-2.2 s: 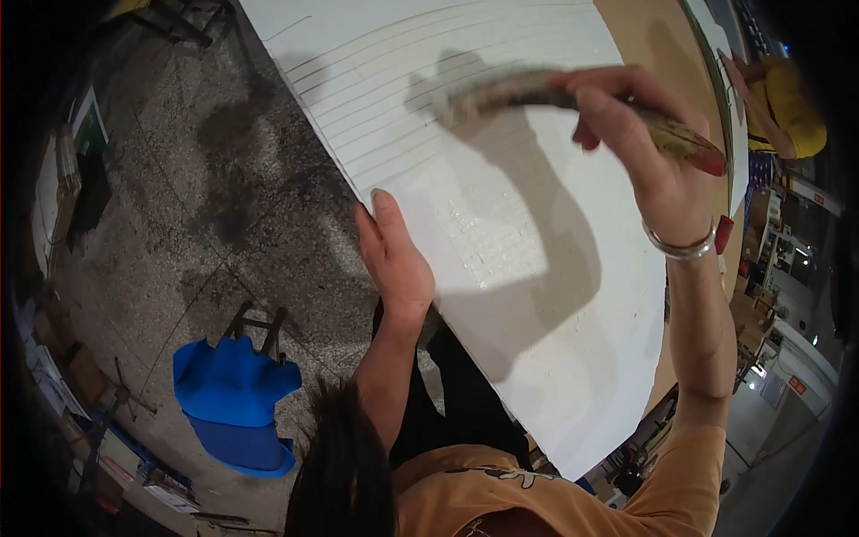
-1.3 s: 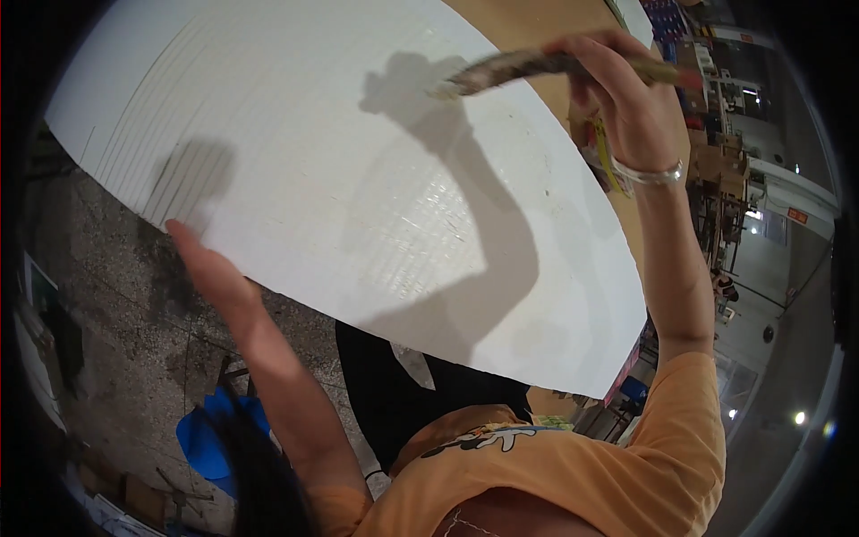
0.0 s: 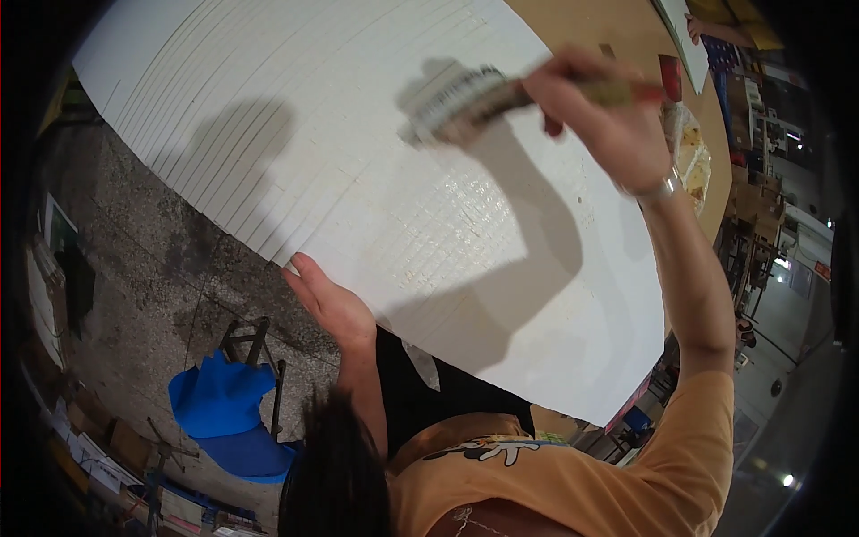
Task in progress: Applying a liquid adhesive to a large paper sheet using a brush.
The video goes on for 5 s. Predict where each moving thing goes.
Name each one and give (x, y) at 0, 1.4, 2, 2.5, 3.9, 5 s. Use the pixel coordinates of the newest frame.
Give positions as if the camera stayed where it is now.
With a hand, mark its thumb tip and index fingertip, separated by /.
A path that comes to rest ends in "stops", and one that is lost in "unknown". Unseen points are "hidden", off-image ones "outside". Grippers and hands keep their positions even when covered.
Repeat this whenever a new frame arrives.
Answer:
wide glue brush: (523, 91) (583, 78) (633, 183) (648, 193) (683, 275) (686, 311)
left hand: (296, 256)/(283, 264) (287, 262)/(276, 266) (270, 276)/(259, 260) (269, 270)/(262, 262) (254, 240)/(257, 229) (232, 159)/(234, 176)
right hand: (530, 88)/(534, 93) (609, 77)/(586, 72) (648, 174)/(634, 172) (674, 181)/(655, 182) (740, 290)/(717, 274) (694, 360)/(706, 336)

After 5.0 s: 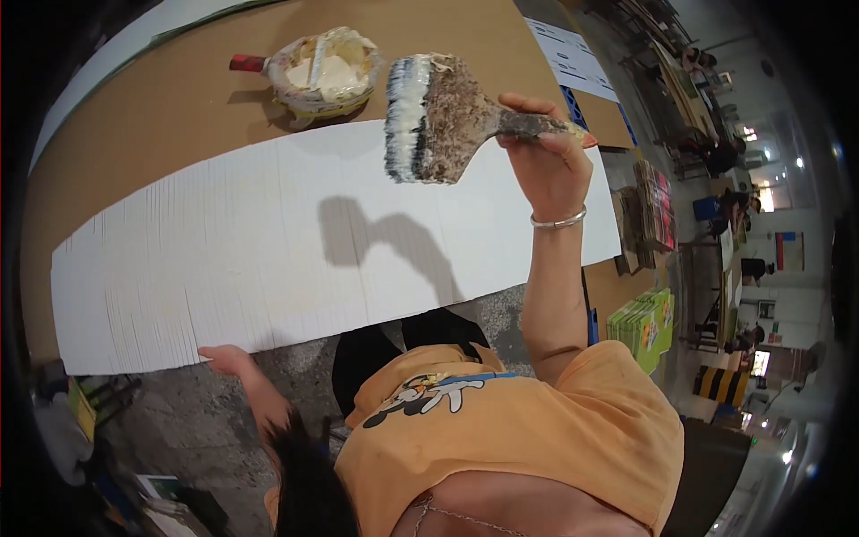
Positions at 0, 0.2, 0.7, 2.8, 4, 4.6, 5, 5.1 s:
wide glue brush: (476, 121) (497, 127) (511, 131) (505, 139) (556, 168) (552, 147) (565, 137) (579, 144)
right hand: (553, 137)/(532, 108) (567, 149)/(547, 116) (580, 156)/(561, 122) (565, 130)/(540, 137) (608, 151)/(587, 155) (603, 120)/(584, 128) (617, 134)/(591, 129) (632, 151)/(605, 142)

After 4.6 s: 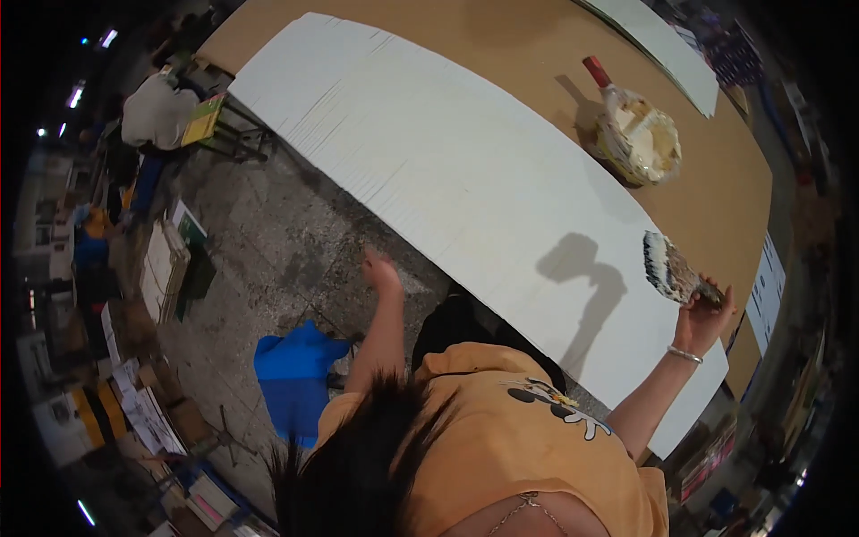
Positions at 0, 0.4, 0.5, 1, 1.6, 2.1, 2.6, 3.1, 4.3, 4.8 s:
wide glue brush: (685, 277) (698, 285) (703, 299) (704, 378) (710, 349) (715, 316) (638, 174) (464, 136) (498, 199) (554, 135)
glue pot with red handle: (638, 137) (638, 137) (638, 137) (637, 139) (660, 175) (702, 212) stops
left hand: (361, 244)/(373, 250) (392, 100)/(371, 94) (472, 61)/(458, 44) (582, 76)/(601, 63) (609, 108)/(611, 96) (527, 169)/(520, 147) (374, 213)/(369, 218) (398, 202)/(394, 207) stops
right hand: (730, 289)/(714, 282) (733, 315)/(719, 295) (732, 337)/(720, 312) (721, 416)/(716, 393) (726, 391)/(721, 368) (741, 352)/(736, 331) (685, 183)/(666, 172) (472, 143)/(475, 138) (491, 189)/(500, 187) (553, 129)/(554, 133)

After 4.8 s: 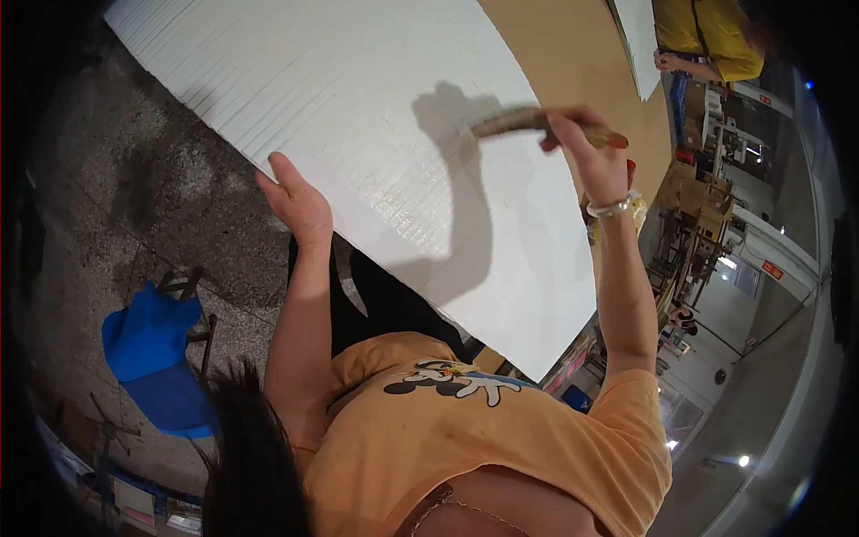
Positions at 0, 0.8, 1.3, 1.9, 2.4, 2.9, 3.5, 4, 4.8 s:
wide glue brush: (544, 121) (517, 147) (452, 103) outside (422, 26) (510, 51) (649, 273) (634, 226) (629, 212)
left hand: (274, 155)/(266, 153) (271, 154)/(265, 156) (285, 157)/(271, 164) (245, 140)/(227, 146) (237, 125)/(230, 123) (236, 128)/(232, 127) (152, 147)/(165, 148) (163, 250)/(150, 256) (175, 257)/(156, 265)
right hand: (549, 117)/(541, 117) (507, 149)/(507, 147) (461, 125)/(468, 119) outside/(427, 1) (428, 17)/(431, 21) (545, 67)/(539, 53) (674, 282)/(661, 279) (649, 222)/(642, 232) (639, 201)/(632, 208)

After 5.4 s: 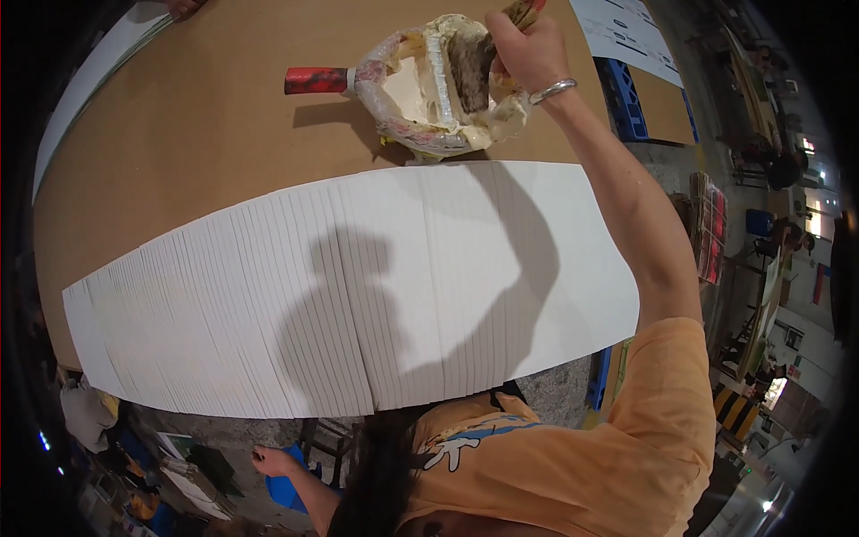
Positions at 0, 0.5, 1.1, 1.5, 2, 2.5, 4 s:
wide glue brush: (489, 51) (478, 50) (476, 57) (498, 55) (499, 53) (516, 59) (603, 93)
left hand: (252, 445)/(251, 450) (252, 439)/(248, 444) (259, 440)/(255, 443) (265, 440)/(262, 443) (265, 431)/(262, 433) (268, 432)/(264, 434) (280, 415)/(282, 415)
right hand: (478, 24)/(490, 49) (468, 24)/(484, 43) (472, 28)/(484, 50) (502, 19)/(505, 44) (516, 14)/(509, 32) (558, 27)/(549, 40) (681, 104)/(647, 81)

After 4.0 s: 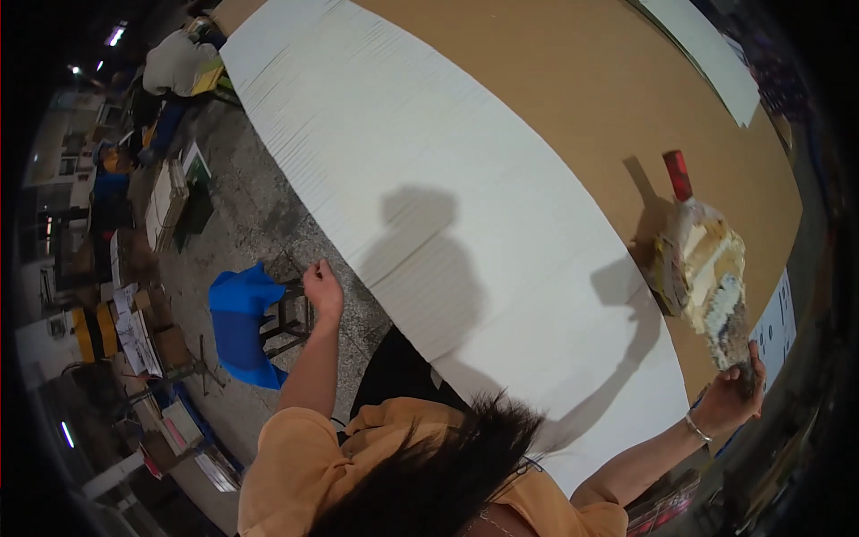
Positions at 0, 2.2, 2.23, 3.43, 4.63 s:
wide glue brush: (735, 346) (577, 371) (580, 363) (449, 151) (405, 157)
left hand: (324, 260)/(321, 262) (304, 211)/(325, 201) (312, 221)/(332, 210) (353, 258)/(376, 247) (329, 238)/(356, 232)
right hand: (757, 388)/(756, 362) (595, 372)/(592, 361) (594, 364)/(591, 354) (459, 160)/(469, 158) (392, 148)/(418, 150)

